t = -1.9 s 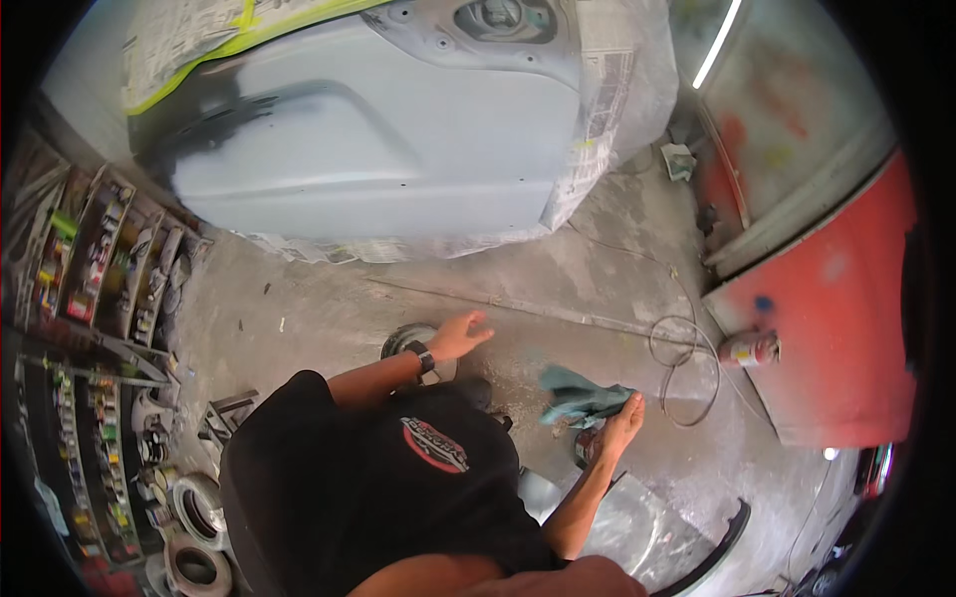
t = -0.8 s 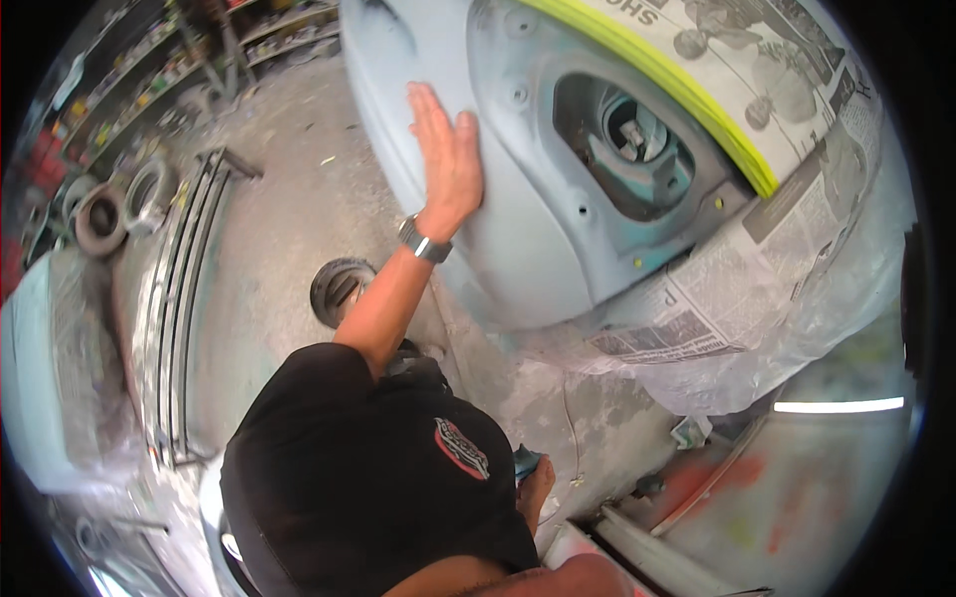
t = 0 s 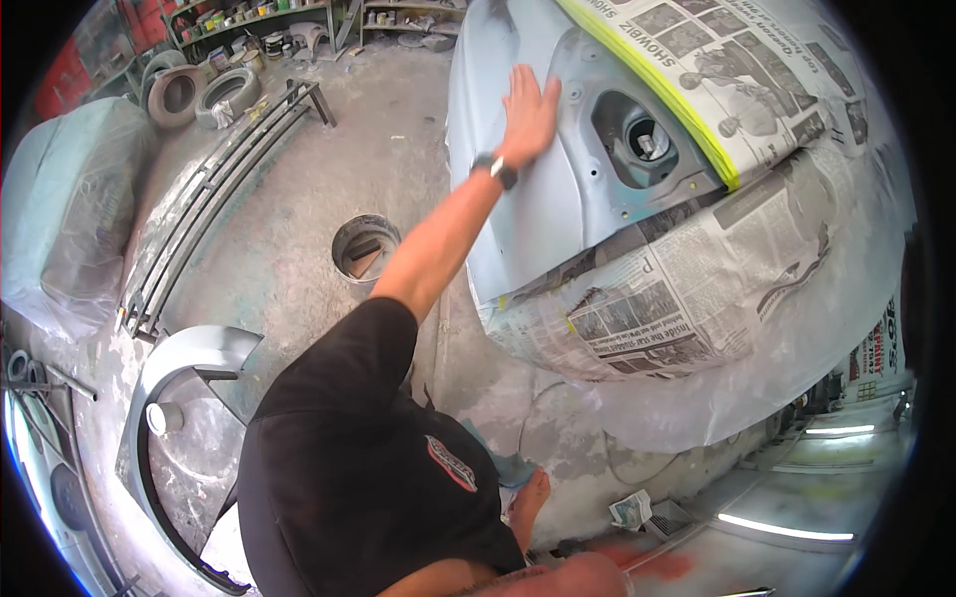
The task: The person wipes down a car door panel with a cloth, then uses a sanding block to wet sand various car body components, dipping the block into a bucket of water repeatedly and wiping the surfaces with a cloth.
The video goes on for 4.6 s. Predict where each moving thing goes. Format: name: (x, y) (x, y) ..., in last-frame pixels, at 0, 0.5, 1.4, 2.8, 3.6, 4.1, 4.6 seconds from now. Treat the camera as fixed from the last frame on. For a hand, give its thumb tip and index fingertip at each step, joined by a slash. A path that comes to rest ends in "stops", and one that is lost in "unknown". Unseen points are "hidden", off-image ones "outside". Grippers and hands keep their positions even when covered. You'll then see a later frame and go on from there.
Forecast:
blue-green wiping cloth: (512, 470) (516, 443) (528, 433) (461, 346) (533, 46) (559, 152) (476, 263)
right hand: (538, 469)/(526, 470) (541, 436)/(532, 439) (548, 411)/(546, 424) (427, 409)/(427, 393) (533, 387)/(537, 376) (521, 375)/(525, 361) (537, 427)/(541, 413)

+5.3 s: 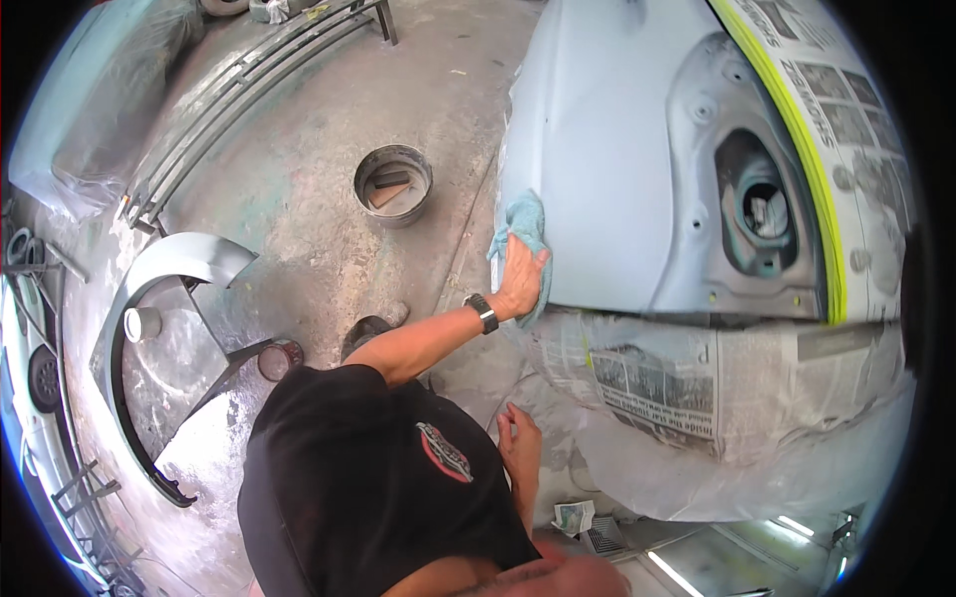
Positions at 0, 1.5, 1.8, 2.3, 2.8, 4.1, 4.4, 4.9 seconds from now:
blue-green wiping cloth: (523, 239) (604, 198) (615, 203) (619, 173) (539, 157) (526, 221) (579, 248) (629, 106)
left hand: (541, 251)/(532, 228) (638, 268)/(637, 211) (644, 264)/(640, 216) (646, 226)/(661, 177) (561, 188)/(566, 156) (465, 247)/(504, 258) (433, 183)/(485, 176) (371, 157)/(371, 162)
right hand: (502, 418)/(509, 407) (503, 403)/(514, 392) (501, 402)/(511, 391) (477, 372)/(489, 365) (448, 362)/(450, 366) (520, 242)/(522, 210) (594, 236)/(620, 260) (586, 139)/(616, 121)

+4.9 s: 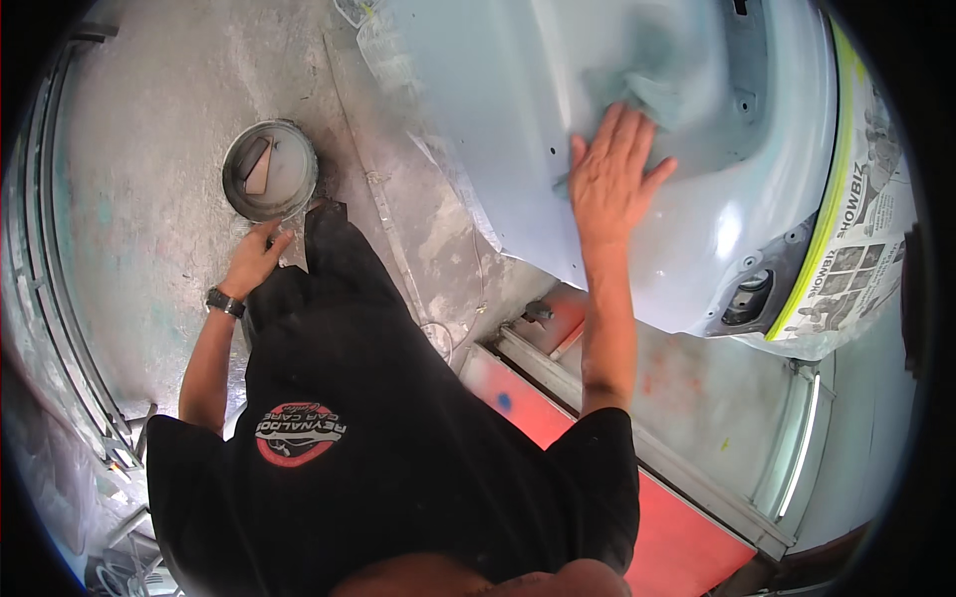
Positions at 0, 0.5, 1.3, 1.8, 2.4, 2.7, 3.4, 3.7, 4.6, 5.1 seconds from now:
blue-green wiping cloth: (635, 93) (681, 209) (672, 302) (579, 229) (460, 46) (419, 20) (543, 26) (599, 130) (669, 273) (468, 241)
left hand: (288, 234)/(277, 223) (284, 237)/(274, 224) (323, 246)/(313, 220) (268, 232)/(258, 218) (218, 294)/(214, 299) (237, 324)/(245, 329) (133, 212)/(137, 219) (183, 247)/(183, 260) (228, 167)/(224, 168) (212, 224)/(201, 231)
right hand: (586, 145)/(620, 117) (625, 204)/(667, 198) (639, 262)/(683, 283) (560, 252)/(579, 236) (466, 90)/(456, 58) (429, 48)/(412, 27) (512, 78)/(536, 41) (571, 173)/(599, 155) (651, 249)/(683, 281) (452, 251)/(473, 247)

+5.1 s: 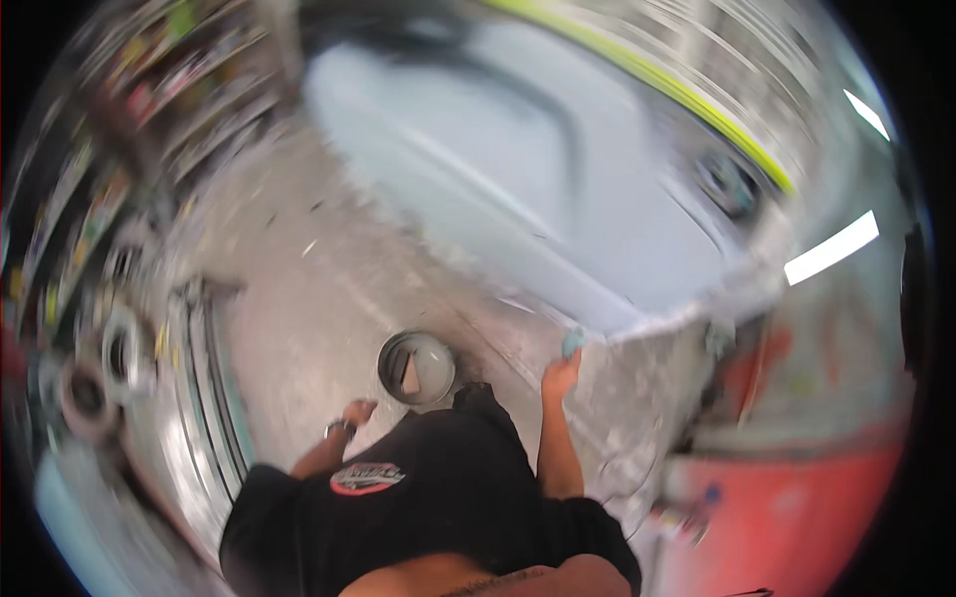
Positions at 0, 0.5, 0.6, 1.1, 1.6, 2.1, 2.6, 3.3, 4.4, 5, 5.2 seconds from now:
blue-green wiping cloth: (572, 343) (443, 355) (440, 341) (311, 405) (326, 302) (378, 337) (374, 341) (374, 376) hidden (359, 396) (350, 376)
left hand: (378, 402)/(371, 411) (460, 366)/(444, 353) (456, 359)/(442, 352) (327, 392)/(317, 405) (333, 311)/(323, 312) (382, 336)/(376, 331) (384, 338)/(373, 318) (362, 373)/(353, 357) (334, 380)/(322, 360) (356, 400)/(347, 387) (348, 377)/(343, 370)
right hand: (564, 357)/(580, 346) (456, 352)/(449, 344) (468, 339)/(461, 335) (486, 379)/(488, 378) (402, 449)/(402, 455) (347, 460)/(344, 461) (342, 494)/(338, 499) outside outside (365, 502)/(373, 508) (353, 506)/(355, 510)

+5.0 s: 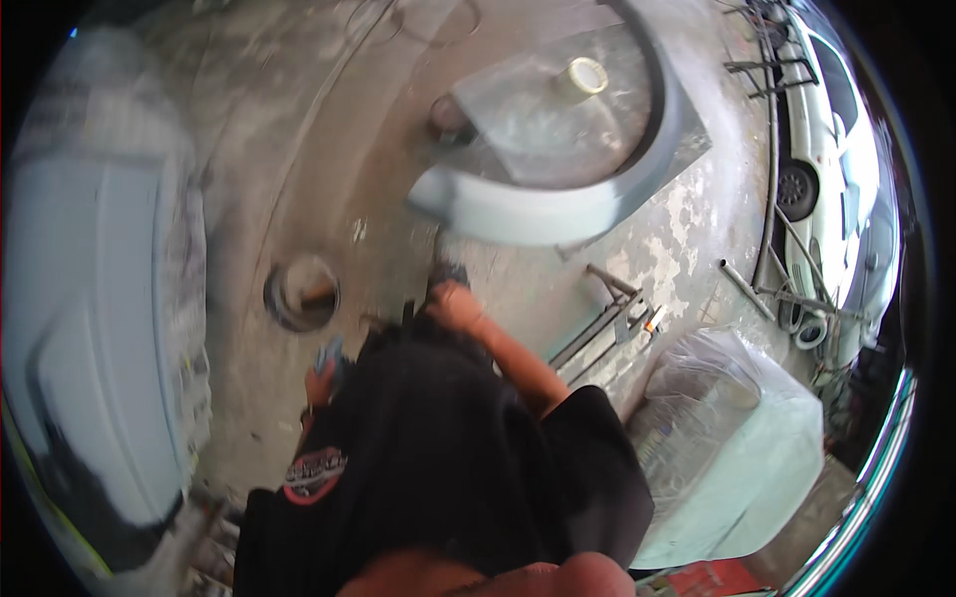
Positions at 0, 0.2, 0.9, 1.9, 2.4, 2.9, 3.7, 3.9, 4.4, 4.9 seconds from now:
blue-green wiping cloth: (329, 358) (321, 373) (317, 384) (298, 356) (296, 352) (300, 375) (302, 411) (300, 420) (290, 429) (287, 418)
left hand: (329, 363)/(330, 372) (320, 375)/(322, 381) (324, 384)/(321, 391) (297, 368)/(288, 365) (297, 363)/(287, 360) (300, 378)/(285, 363) (315, 416)/(304, 414) (311, 427)/(301, 425) (300, 435)/(289, 430) (296, 424)/(287, 420)
right hand: (428, 309)/(435, 295) (444, 316)/(454, 308) (438, 301)/(448, 298) (442, 299)/(450, 302) (444, 306)/(452, 308) (445, 302)/(450, 305) (308, 318)/(311, 307) (298, 311)/(298, 295) (316, 289)/(319, 280) (298, 290)/(300, 288)

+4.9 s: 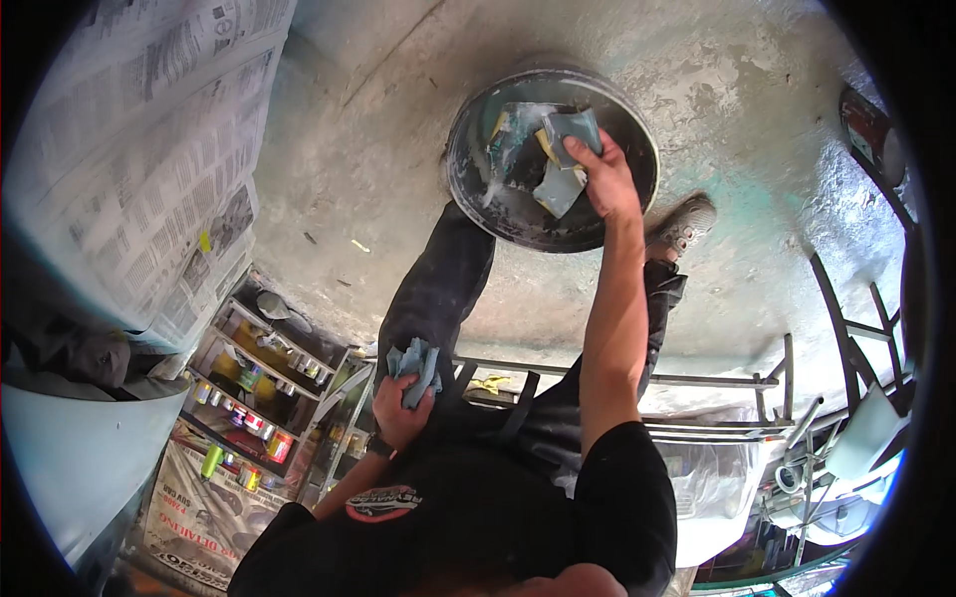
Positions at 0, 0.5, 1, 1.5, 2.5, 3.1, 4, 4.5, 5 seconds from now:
blue-green wiping cloth: (414, 369) (416, 371) (415, 375) (427, 360) (814, 337) (819, 365) (811, 350) (807, 341) (807, 337)
yellow sanding block with grey sandpaper: (568, 142) (569, 113) (535, 125) (593, 191) (850, 455) (870, 383) (858, 467) (854, 460) (851, 442)
left hand: (428, 390)/(415, 379) (432, 392)/(418, 380) (427, 397)/(416, 386) (439, 385)/(427, 372) (827, 327)/(845, 298) (854, 333)/(846, 324) (853, 316)/(840, 303) (849, 306)/(836, 296) (847, 303)/(836, 294)
right hand: (565, 141)/(563, 128) (558, 171)/(571, 152) (514, 120)/(543, 112) (593, 198)/(597, 179) (844, 452)/(861, 461) (854, 404)/(881, 395) (857, 458)/(866, 455) (858, 453)/(864, 451) (847, 444)/(864, 443)

